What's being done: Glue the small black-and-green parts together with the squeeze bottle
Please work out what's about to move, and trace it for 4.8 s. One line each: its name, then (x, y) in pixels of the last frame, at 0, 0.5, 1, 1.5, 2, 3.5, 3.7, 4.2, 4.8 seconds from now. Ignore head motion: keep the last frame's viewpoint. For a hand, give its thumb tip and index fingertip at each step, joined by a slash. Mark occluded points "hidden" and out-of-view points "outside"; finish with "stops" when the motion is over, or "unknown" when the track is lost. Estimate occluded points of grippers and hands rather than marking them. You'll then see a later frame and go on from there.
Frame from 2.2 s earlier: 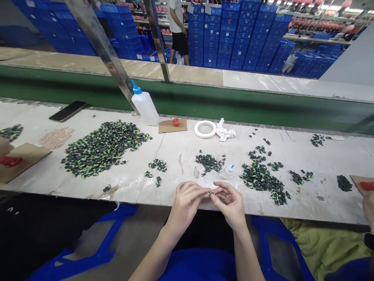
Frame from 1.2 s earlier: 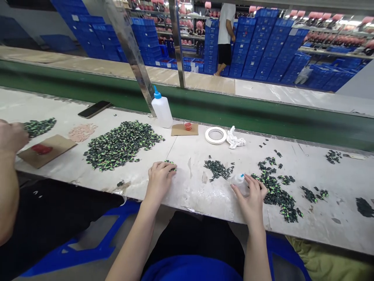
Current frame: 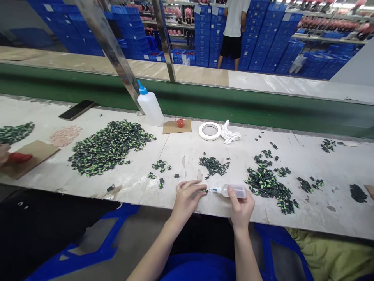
small clear squeeze bottle with blue tip: (232, 191) (228, 189) (228, 189) (227, 190) (242, 189) (234, 177) stops
small black-and-green part: (206, 190) (207, 191) (206, 191) (207, 191) (206, 191) (207, 192) (207, 192) (212, 195) (215, 201)
left hand: (205, 191)/(207, 189) (205, 189)/(206, 192) (205, 190)/(206, 192) (205, 190)/(206, 192) (204, 190)/(205, 190) (205, 193)/(208, 191) (204, 190)/(208, 190) (208, 195)/(213, 196) (213, 203)/(217, 200)
right hand: (230, 186)/(229, 192) (225, 185)/(225, 191) (226, 185)/(226, 190) (225, 185)/(225, 193) (238, 186)/(238, 188) (221, 194)/(217, 187) (217, 195)/(216, 192) (214, 197)/(212, 195) (219, 205)/(219, 200)

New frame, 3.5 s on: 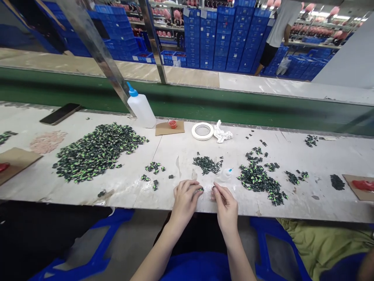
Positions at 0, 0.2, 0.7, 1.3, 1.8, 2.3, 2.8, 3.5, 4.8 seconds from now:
small clear squeeze bottle with blue tip: (227, 175) (227, 175) (227, 175) (227, 175) (227, 175) (227, 175) (227, 175) (227, 175) (231, 187)
small black-and-green part: (202, 190) (201, 190) (206, 192) (209, 197) (210, 201) (212, 203) (211, 198) hidden hidden
left hand: (199, 191)/(202, 189) (199, 188)/(203, 188) (203, 192)/(207, 193) (207, 199)/(211, 196) (208, 203)/(213, 202) (208, 205)/(214, 202) (208, 200)/(213, 196) (174, 181)/(178, 176) (199, 190)/(201, 185)
right hand: (215, 190)/(211, 184) (211, 192)/(210, 189) (208, 194)/(206, 192) (213, 200)/(213, 196) (213, 204)/(216, 195) (212, 204)/(215, 193) (214, 200)/(214, 189) (251, 185)/(252, 182) (230, 184)/(229, 187)

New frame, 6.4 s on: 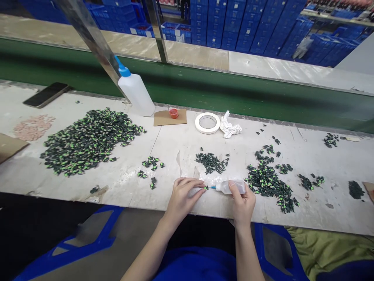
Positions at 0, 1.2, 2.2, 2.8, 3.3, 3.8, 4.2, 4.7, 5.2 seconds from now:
small clear squeeze bottle with blue tip: (231, 187) (237, 184) (232, 177) stops
small black-and-green part: (206, 187) (206, 186) (206, 186) (207, 192) (211, 199) (212, 203) (212, 203) (212, 204) (239, 196)
left hand: (204, 189)/(204, 185) (202, 176)/(205, 175) (204, 187)/(206, 183) (202, 192)/(208, 192) (207, 200)/(212, 199) (210, 207)/(212, 206) (210, 207)/(212, 206) (207, 203)/(212, 206) (173, 190)/(176, 189)
right hand: (230, 181)/(230, 189) (226, 183)/(242, 182) (217, 193)/(216, 192) (214, 198)/(211, 193) (213, 203)/(212, 203) (213, 208)/(214, 198) (213, 207)/(214, 197) (214, 208)/(216, 198) (243, 199)/(243, 196)

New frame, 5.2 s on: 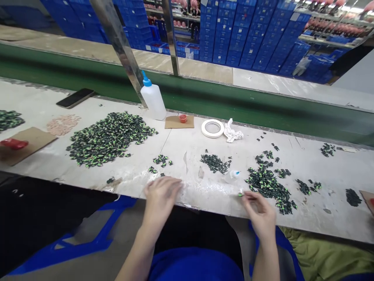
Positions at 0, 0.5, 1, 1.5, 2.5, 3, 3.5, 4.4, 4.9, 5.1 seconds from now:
small clear squeeze bottle with blue tip: (233, 176) (235, 179) (239, 189) (233, 189) (230, 187) (229, 188) (244, 183) (238, 177) stops
left hand: (180, 185)/(183, 184) (169, 173)/(173, 173) (206, 188)/(208, 183) (205, 188)/(206, 180) (205, 187)/(205, 179) (205, 187)/(205, 180) (204, 189)/(208, 185) (214, 177)/(217, 181) (205, 188)/(208, 186) (206, 188)/(210, 189)
right hand: (244, 196)/(244, 194) (229, 181)/(236, 173) (233, 192)/(238, 188) (232, 184)/(231, 192) (229, 183)/(229, 193) (228, 183)/(229, 194) (240, 184)/(243, 181) (228, 191)/(232, 187) (218, 190)/(215, 188) (215, 191)/(213, 189)

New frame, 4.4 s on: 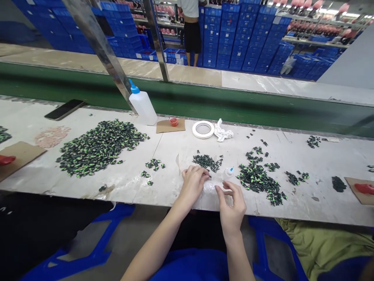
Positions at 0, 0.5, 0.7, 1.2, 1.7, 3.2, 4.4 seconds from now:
small clear squeeze bottle with blue tip: (228, 173) (228, 173) (228, 173) (228, 173) (228, 173) (228, 173) (227, 185)
small black-and-green part: (201, 187) (201, 187) (202, 186) (203, 190) (206, 193) hidden hidden
left hand: (207, 176)/(209, 179) (198, 187)/(201, 185) (199, 186)/(203, 187) (198, 187)/(204, 190) (198, 191)/(207, 194) (163, 183)/(164, 180) (196, 184)/(197, 181)
right hand: (219, 187)/(222, 182) (210, 187)/(208, 186) (207, 188)/(206, 187) (206, 191)/(204, 190) (206, 196)/(207, 191) (253, 184)/(253, 182) (226, 181)/(225, 184)

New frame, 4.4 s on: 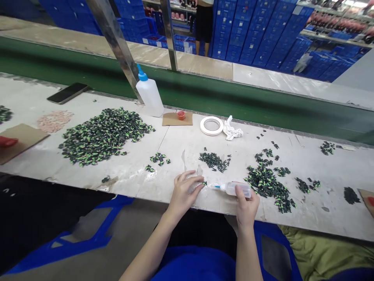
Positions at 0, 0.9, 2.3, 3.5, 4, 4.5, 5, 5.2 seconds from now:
small clear squeeze bottle with blue tip: (236, 189) (227, 184) (238, 177) stops
small black-and-green part: (204, 183) (205, 182) (208, 185) (208, 184) (210, 190) (215, 196) (214, 199) (214, 202)
left hand: (201, 184)/(203, 181) (203, 184)/(204, 181) (210, 170)/(214, 171) (204, 184)/(208, 184) (205, 188)/(211, 190) (212, 197)/(216, 196) (212, 201)/(215, 200) (213, 202)/(215, 201)
right hand: (235, 185)/(232, 187) (227, 178)/(224, 184) (229, 179)/(244, 174) (224, 190)/(218, 188) (214, 194)/(210, 190) (216, 199)/(217, 193) (216, 203)/(218, 191) (215, 204)/(217, 191)

